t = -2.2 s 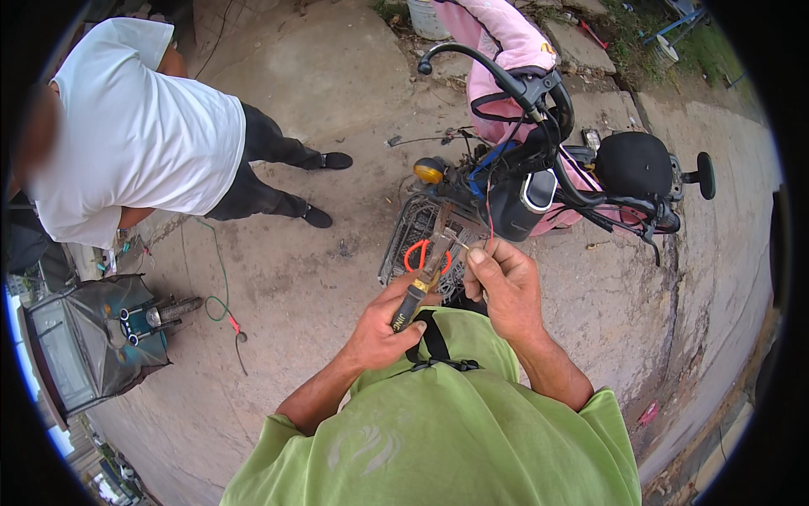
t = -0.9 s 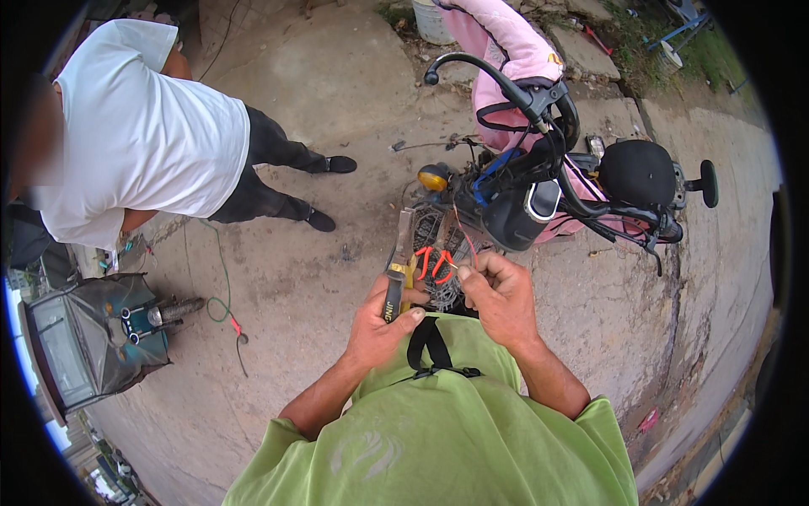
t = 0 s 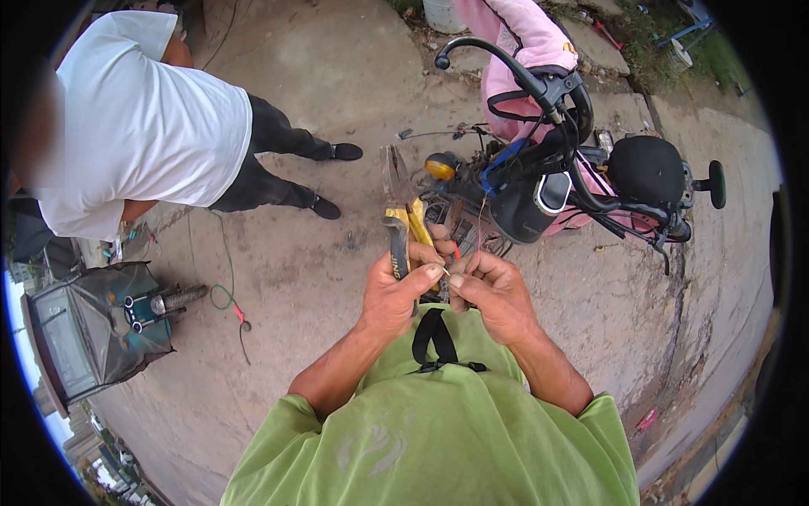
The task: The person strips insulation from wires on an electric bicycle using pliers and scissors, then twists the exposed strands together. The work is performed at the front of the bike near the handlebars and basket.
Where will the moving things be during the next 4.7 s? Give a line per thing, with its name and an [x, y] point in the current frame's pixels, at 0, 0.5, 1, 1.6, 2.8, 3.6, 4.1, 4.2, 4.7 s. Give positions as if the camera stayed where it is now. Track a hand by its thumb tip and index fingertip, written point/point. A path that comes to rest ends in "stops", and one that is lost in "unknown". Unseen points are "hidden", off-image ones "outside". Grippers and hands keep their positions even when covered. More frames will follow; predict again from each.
yellow-and-black handled pliers: [403, 211] [416, 281] [434, 287] [431, 287] [417, 218] [390, 204] [372, 191] [404, 201] [394, 201]
black cable with red and white wires: [450, 275] [471, 255] [465, 269] [466, 266] [456, 273] [462, 275] [471, 266] [467, 265] [465, 259]
left hand: [433, 270]/[437, 259] [410, 328]/[424, 297] [433, 328]/[441, 310] [432, 324]/[435, 313] [445, 277]/[450, 264] [422, 257]/[429, 251] [416, 247]/[417, 224] [439, 263]/[439, 243] [430, 264]/[432, 251]
right hand: [456, 275]/[455, 280] [468, 259]/[472, 263] [458, 272]/[469, 278] [459, 271]/[475, 278] [460, 276]/[471, 284] [467, 281]/[474, 281] [473, 273]/[476, 263] stops

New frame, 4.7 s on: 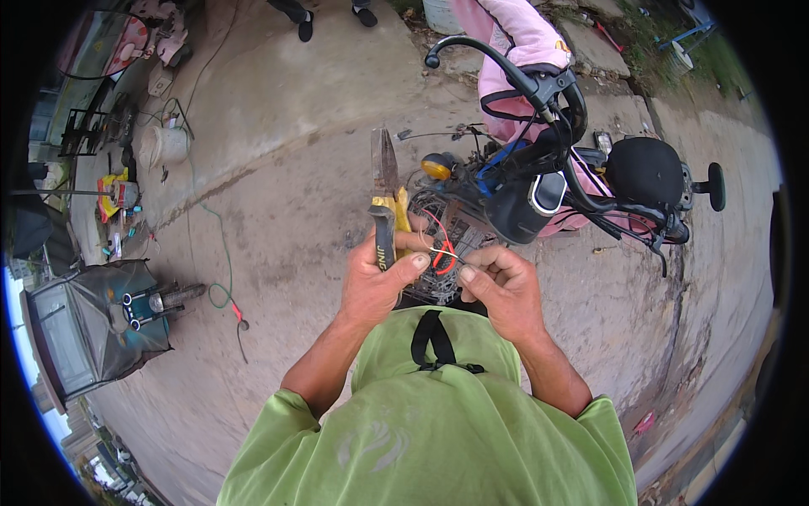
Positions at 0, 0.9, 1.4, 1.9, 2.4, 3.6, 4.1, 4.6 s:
yellow-and-black handled pliers: [387, 200] [418, 288] [418, 281] [411, 280] [409, 239] [394, 237] [391, 246] [386, 246]
black cable with red and white wires: [458, 258] [450, 266] [452, 264] [492, 235] [508, 259] [503, 263] stops
left hand: [422, 263]/[424, 250] [419, 331]/[430, 308] [423, 323]/[428, 309] [415, 315]/[416, 296] [412, 252]/[405, 246] [395, 246]/[390, 236] [388, 255]/[382, 251] [386, 254]/[378, 240]
right hand: [465, 273]/[466, 266] [451, 271]/[452, 268] [452, 269]/[451, 265] [492, 243]/[490, 243] [511, 264]/[509, 266] [507, 269]/[506, 270] stops

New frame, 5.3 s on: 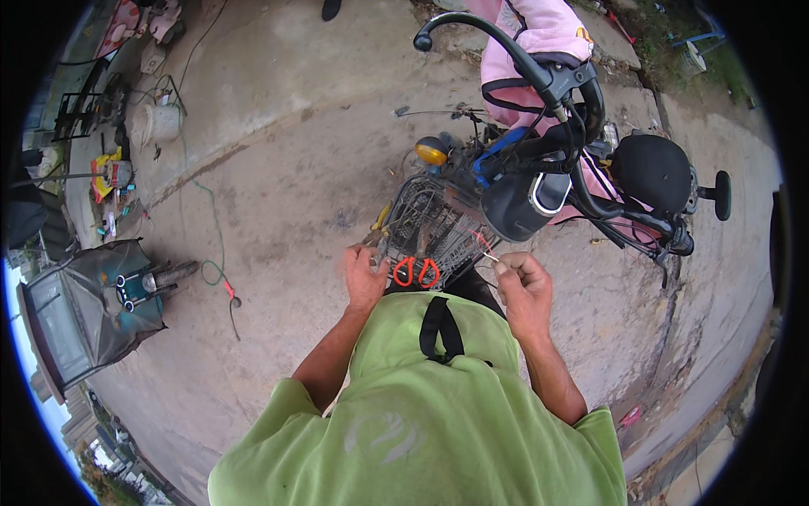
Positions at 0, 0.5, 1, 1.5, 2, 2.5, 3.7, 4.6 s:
orange-handled scissors: [417, 263] [417, 263] [420, 266] [410, 262] [397, 262] [387, 258] [394, 255] [390, 216]
black cable with red and white wires: [497, 261] [494, 253] [484, 250] [485, 233] [468, 230] [477, 226] [459, 218] [452, 239]
left hand: [382, 260]/[373, 247] [402, 277]/[391, 268] [423, 278]/[406, 263] [425, 278]/[407, 264] [424, 279]/[409, 263] [416, 284]/[402, 262] [434, 284]/[441, 244] [437, 237]/[422, 180]
right hand: [498, 266]/[498, 269] [494, 261]/[494, 261] [485, 258]/[486, 256] [488, 238]/[486, 243] [470, 236]/[468, 240] [480, 230]/[477, 234] [462, 226]/[461, 226] [464, 246]/[451, 243]

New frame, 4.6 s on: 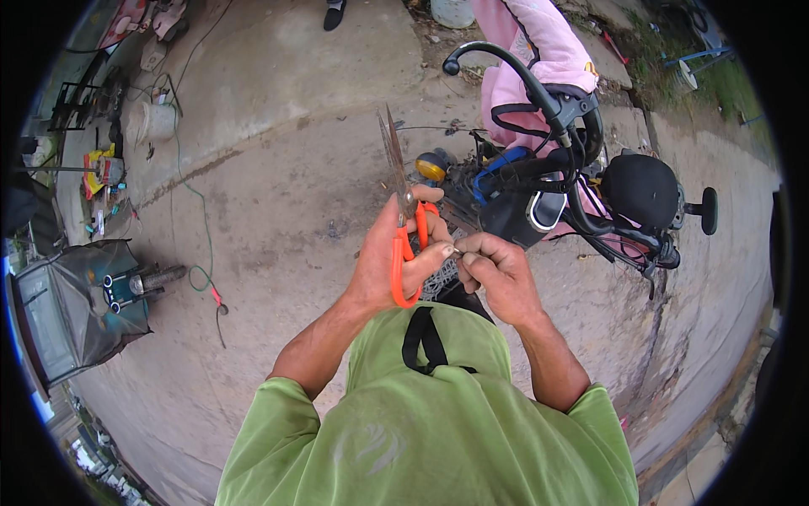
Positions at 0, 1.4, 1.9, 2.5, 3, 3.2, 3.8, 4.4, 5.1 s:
orange-handled scissors: [408, 228] [409, 246] [411, 252] [389, 236] [386, 237] [387, 247] [395, 228] [388, 229] [414, 291]
black cable with red and white wires: [458, 252] [460, 270] [462, 272] [459, 244] [453, 246] [456, 247] [447, 265] [458, 247] [459, 238]
left hand: [444, 249]/[432, 195] [444, 277]/[442, 227] [443, 286]/[442, 233] [426, 255]/[414, 209] [425, 253]/[411, 206] [426, 270]/[415, 221] [433, 248]/[416, 206] [420, 246]/[411, 217] [423, 312]/[425, 270]
right hand: [468, 259]/[455, 255] [471, 262]/[460, 258] [475, 250]/[469, 247] [479, 244]/[470, 235] [453, 252]/[454, 244] [460, 244]/[458, 243] [451, 261]/[446, 258] [456, 249]/[454, 247] [453, 246]/[451, 241]

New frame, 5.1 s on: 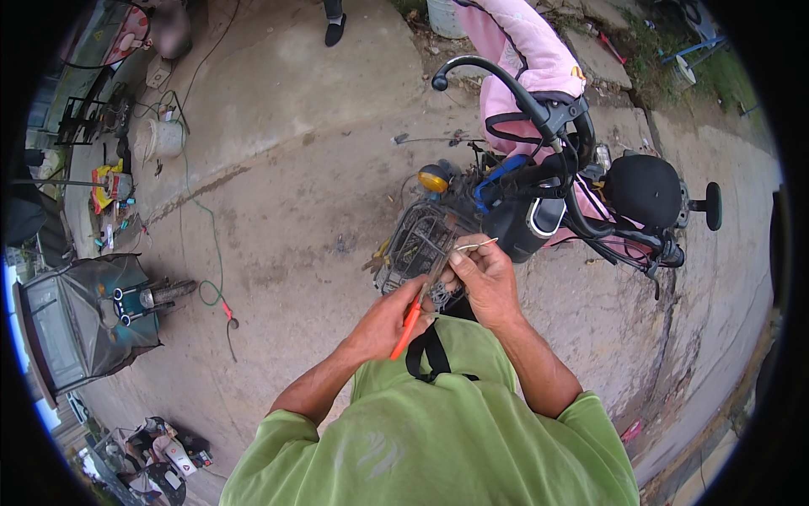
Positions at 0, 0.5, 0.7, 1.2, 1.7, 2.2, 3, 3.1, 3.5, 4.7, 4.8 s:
orange-handled scissors: [418, 301] [426, 304] [401, 279] [413, 257] [407, 247] [407, 247] [422, 260] [420, 260] [424, 266] [406, 299] [411, 286]
black cable with red and white wires: [460, 248] [467, 256] [458, 263] [448, 271] [452, 269] [450, 270] [457, 272] [462, 270] [473, 276] [501, 280] [507, 283]
left hand: [428, 321]/[429, 280] [430, 321]/[428, 295] [419, 289]/[410, 254] [442, 271]/[428, 229] [438, 264]/[423, 224] [439, 269]/[428, 226] [449, 270]/[432, 230] [448, 269]/[430, 230] [449, 275]/[434, 233] [417, 305]/[408, 282] [420, 290]/[409, 269]
right hand: [454, 255]/[452, 251] [459, 263]/[459, 262] [453, 271]/[454, 275] [450, 285]/[450, 288] [454, 274]/[452, 280] [453, 277]/[450, 281] [462, 279]/[461, 282] [465, 277]/[465, 279] [464, 281]/[467, 278] [486, 281]/[489, 279] [492, 282]/[495, 280]

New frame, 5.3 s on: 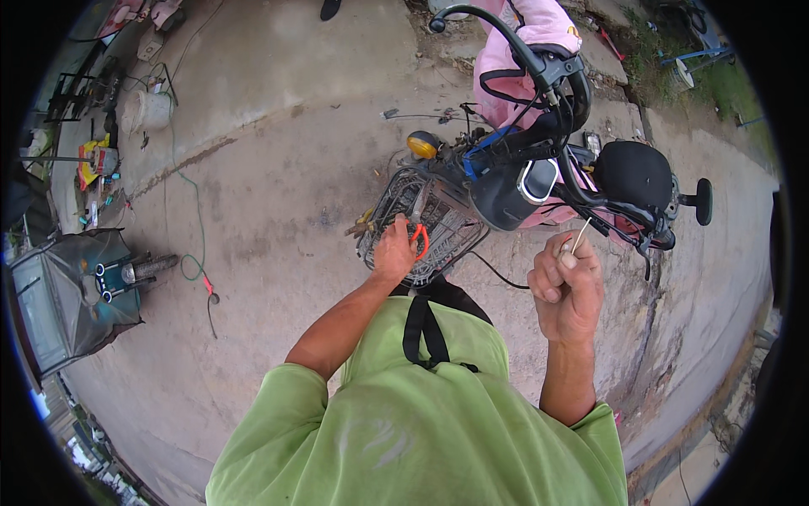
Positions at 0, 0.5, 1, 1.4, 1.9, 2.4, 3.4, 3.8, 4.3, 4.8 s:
black cable with red and white wires: [562, 257] [642, 306] [660, 300] [671, 293] [532, 287] [524, 287] [510, 279] [506, 268] [508, 265] [518, 251]
left hand: [413, 244]/[399, 216] [409, 246]/[394, 213] [429, 255]/[417, 227] [459, 283]/[460, 277] [507, 283]/[501, 276] [430, 206]/[433, 210] [489, 267]/[487, 264] [495, 273]/[493, 271] [490, 263]/[494, 262] [503, 256]/[506, 252]
right hand: [564, 256]/[562, 253] [699, 297]/[687, 287] [723, 294]/[714, 274] [692, 292]/[691, 266] [523, 278]/[509, 271] [514, 281]/[510, 277] [503, 275]/[503, 270] [503, 264]/[503, 264] [509, 263]/[510, 261] [521, 246]/[517, 247]

